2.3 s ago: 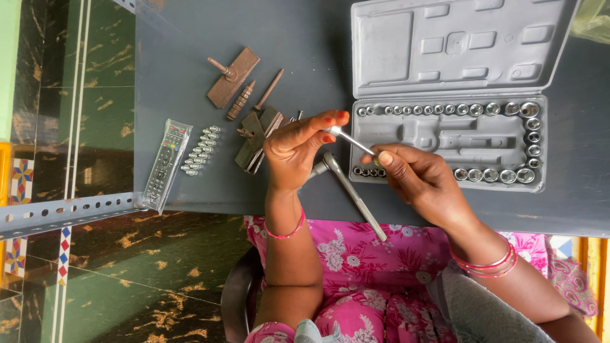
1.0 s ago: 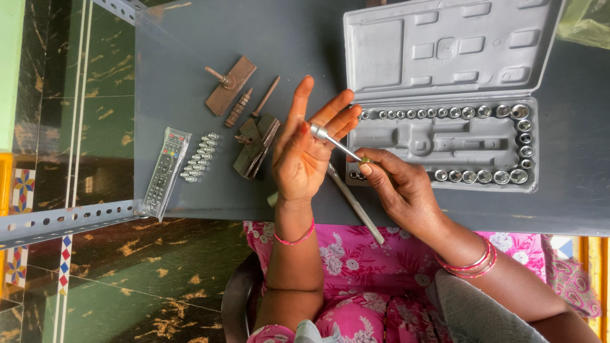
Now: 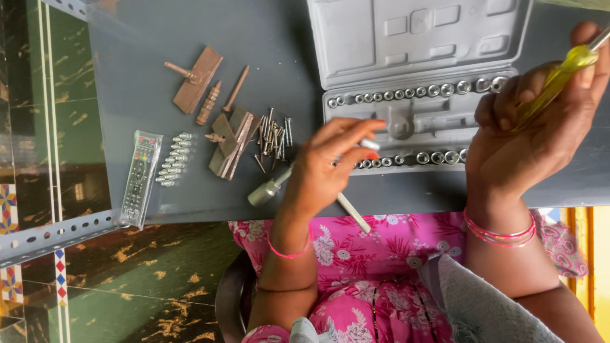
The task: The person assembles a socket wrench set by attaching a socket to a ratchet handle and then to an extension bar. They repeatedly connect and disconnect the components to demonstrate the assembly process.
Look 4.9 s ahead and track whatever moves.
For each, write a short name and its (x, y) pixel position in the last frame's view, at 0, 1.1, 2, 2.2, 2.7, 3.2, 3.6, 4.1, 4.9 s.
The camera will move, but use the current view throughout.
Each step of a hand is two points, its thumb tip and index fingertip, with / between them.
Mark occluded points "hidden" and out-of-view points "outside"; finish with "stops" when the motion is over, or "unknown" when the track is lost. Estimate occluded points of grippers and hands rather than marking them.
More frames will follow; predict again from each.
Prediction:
yellow-handled socket driver: (578, 59) (535, 65) (444, 85) (444, 85) (442, 88) (417, 98) (398, 115) (389, 132) (381, 141)
chrome socket: hidden hidden hidden hidden (341, 152) (316, 123) (298, 103) (330, 111) (309, 127)
left hand: (366, 145)/(382, 121) (371, 152)/(381, 136) (362, 171)/(359, 162) (364, 174)/(359, 165) (327, 147)/(336, 135) (269, 106)/(286, 96) (296, 109)/(286, 76) (321, 115)/(320, 98) (313, 127)/(293, 95)
right hand: (584, 86)/(566, 51) (549, 81)/(524, 54) (456, 91)/(435, 80) (455, 92)/(435, 81) (451, 96)/(434, 78) (425, 105)/(409, 90) (401, 124)/(394, 106) (389, 141)/(383, 125) (382, 149)/(376, 133)

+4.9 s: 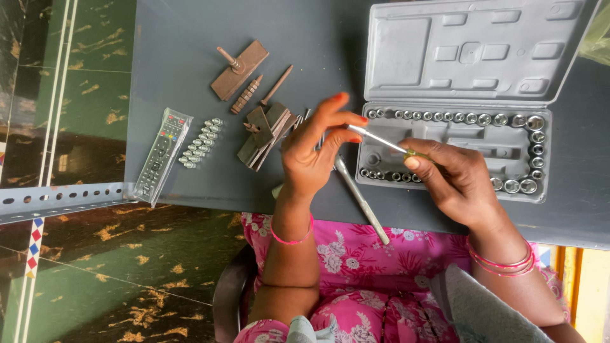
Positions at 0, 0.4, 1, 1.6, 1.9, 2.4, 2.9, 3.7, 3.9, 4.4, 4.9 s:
yellow-handled socket driver: (408, 152) (422, 169) (410, 165) (397, 161) (409, 147) (406, 145) (413, 149) (406, 158) (394, 163) (401, 162) (391, 177)
chrome socket: (349, 127) (407, 178) (403, 176) (377, 149) (293, 109) (323, 105) (359, 125) (356, 136) (354, 130) (353, 132) (356, 135)
left hand: (351, 128)/(342, 93) (397, 169)/(404, 140) (410, 177)/(419, 149) (373, 149)/(393, 151) (277, 105)/(293, 92) (316, 106)/(333, 89) (353, 123)/(357, 111) (355, 133)/(355, 118) (349, 136)/(361, 120) (356, 136)/(365, 126) (341, 147)/(367, 123)
right hand: (408, 160)/(404, 144) (416, 168)/(404, 150) (406, 178)/(403, 157) (412, 170)/(394, 157) (411, 158)/(402, 133) (404, 155)/(406, 136) (411, 156)/(407, 139) (408, 162)/(399, 151) (408, 165)/(384, 176) (397, 168)/(400, 163) (408, 170)/(400, 201)

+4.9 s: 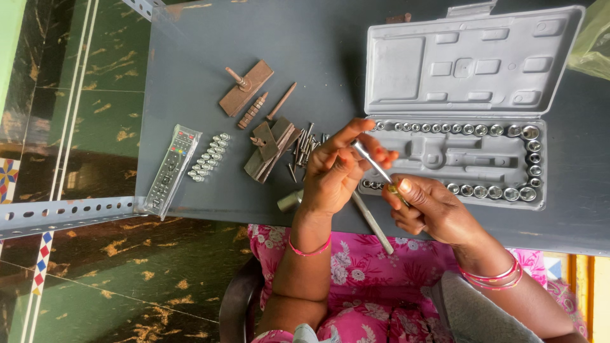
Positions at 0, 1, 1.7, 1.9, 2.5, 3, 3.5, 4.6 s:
yellow-handled socket driver: (392, 186) (413, 158) (489, 134) (506, 130) (512, 129) (509, 128) stops
chrome socket: (357, 146) (316, 124) (378, 168) (407, 180) (402, 182) (400, 175) (405, 178) (388, 184)
left hand: (344, 157)/(368, 135) (315, 127)/(326, 113) (373, 159)/(391, 147) (401, 182)/(410, 170) (407, 184)/(402, 175) (400, 179)/(402, 166) (403, 181)/(405, 168) (386, 187)/(386, 181)
right hand: (408, 179)/(401, 209) (426, 162)/(408, 184) (510, 136)/(472, 153) (527, 131)/(484, 152) (535, 131)/(491, 150) (532, 129)/(487, 145) (536, 128)/(489, 150) (531, 133)/(486, 152)

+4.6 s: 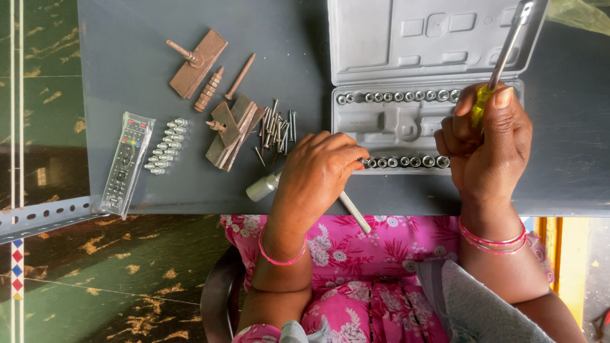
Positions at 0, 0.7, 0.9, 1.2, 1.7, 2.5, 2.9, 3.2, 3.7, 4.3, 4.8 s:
yellow-handled socket driver: (487, 91) (487, 90) (484, 90) (481, 92) (480, 93) (399, 144) (397, 145) (391, 146) (443, 90) (493, 68) (474, 73)
left hand: (362, 164)/(362, 158) (360, 160)/(364, 150) (368, 161)/(366, 161) (373, 160)/(368, 161) (376, 157)/(372, 140) (353, 131)/(356, 107) (351, 137)/(358, 125) (343, 136)/(352, 119) (279, 110)/(274, 105) (352, 115)/(350, 95) (331, 98)/(329, 84)
right hand: (513, 94)/(465, 119) (513, 92)/(465, 118) (509, 91)/(462, 118) (504, 92)/(460, 113) (501, 93)/(459, 114) (395, 152)/(393, 147) (390, 153)/(389, 146) (386, 155)/(383, 146) (448, 107)/(432, 111) (500, 94)/(466, 91) (485, 96)/(453, 93)

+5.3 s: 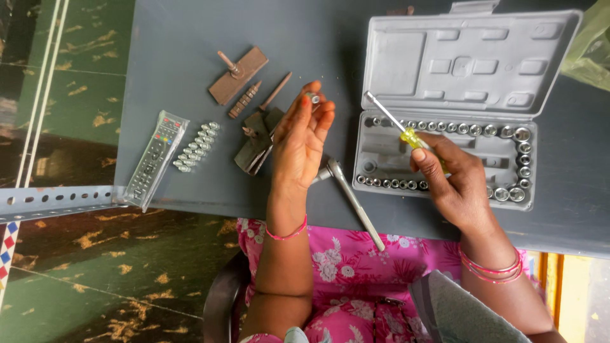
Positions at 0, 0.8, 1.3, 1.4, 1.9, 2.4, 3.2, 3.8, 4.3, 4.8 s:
yellow-handled socket driver: (409, 135) (391, 149) (399, 146) (399, 148) (399, 151) (388, 161) (376, 163) (383, 158) stops
small chrome socket: (313, 98) (343, 118) (349, 119) (347, 121) (340, 123) (337, 130) (337, 119) (336, 120) (345, 117) (358, 146)
left hand: (305, 102)/(315, 86) (337, 120)/(344, 102) (345, 122)/(348, 106) (342, 120)/(347, 107) (335, 122)/(339, 108) (336, 126)/(340, 117) (332, 123)/(346, 105) (331, 124)/(347, 117) (333, 122)/(341, 104) (353, 144)/(354, 127)
right hand: (417, 152)/(411, 140) (401, 166)/(401, 147) (410, 159)/(406, 142) (408, 161)/(406, 143) (408, 165)/(406, 144) (409, 163)/(386, 176) (385, 175)/(374, 168) (384, 173)/(391, 160) (397, 168)/(383, 187) (384, 172)/(381, 161)

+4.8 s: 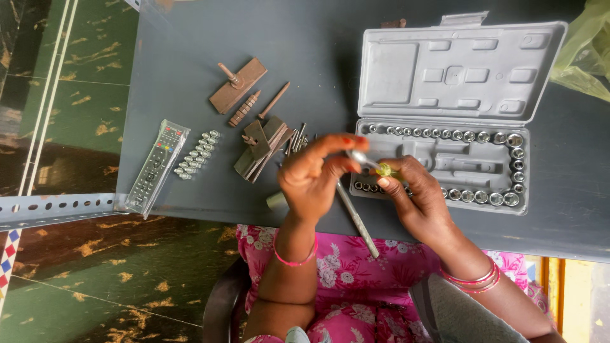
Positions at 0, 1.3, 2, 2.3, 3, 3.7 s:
yellow-handled socket driver: (383, 170) (494, 126) (507, 117) (506, 114) (509, 115) (497, 120)
small chrome socket: (356, 155) (364, 132) (348, 116) (356, 118) (360, 122) (360, 130)
left hand: (350, 154)/(351, 137) (358, 134)/(360, 119) (351, 119)/(352, 106) (357, 119)/(358, 109) (352, 123)/(360, 112) (351, 126)/(358, 115)
right hand: (381, 180)/(378, 169) (490, 138)/(466, 138) (508, 127)/(480, 129) (509, 123)/(481, 126) (512, 123)/(481, 125) (498, 128)/(471, 128)

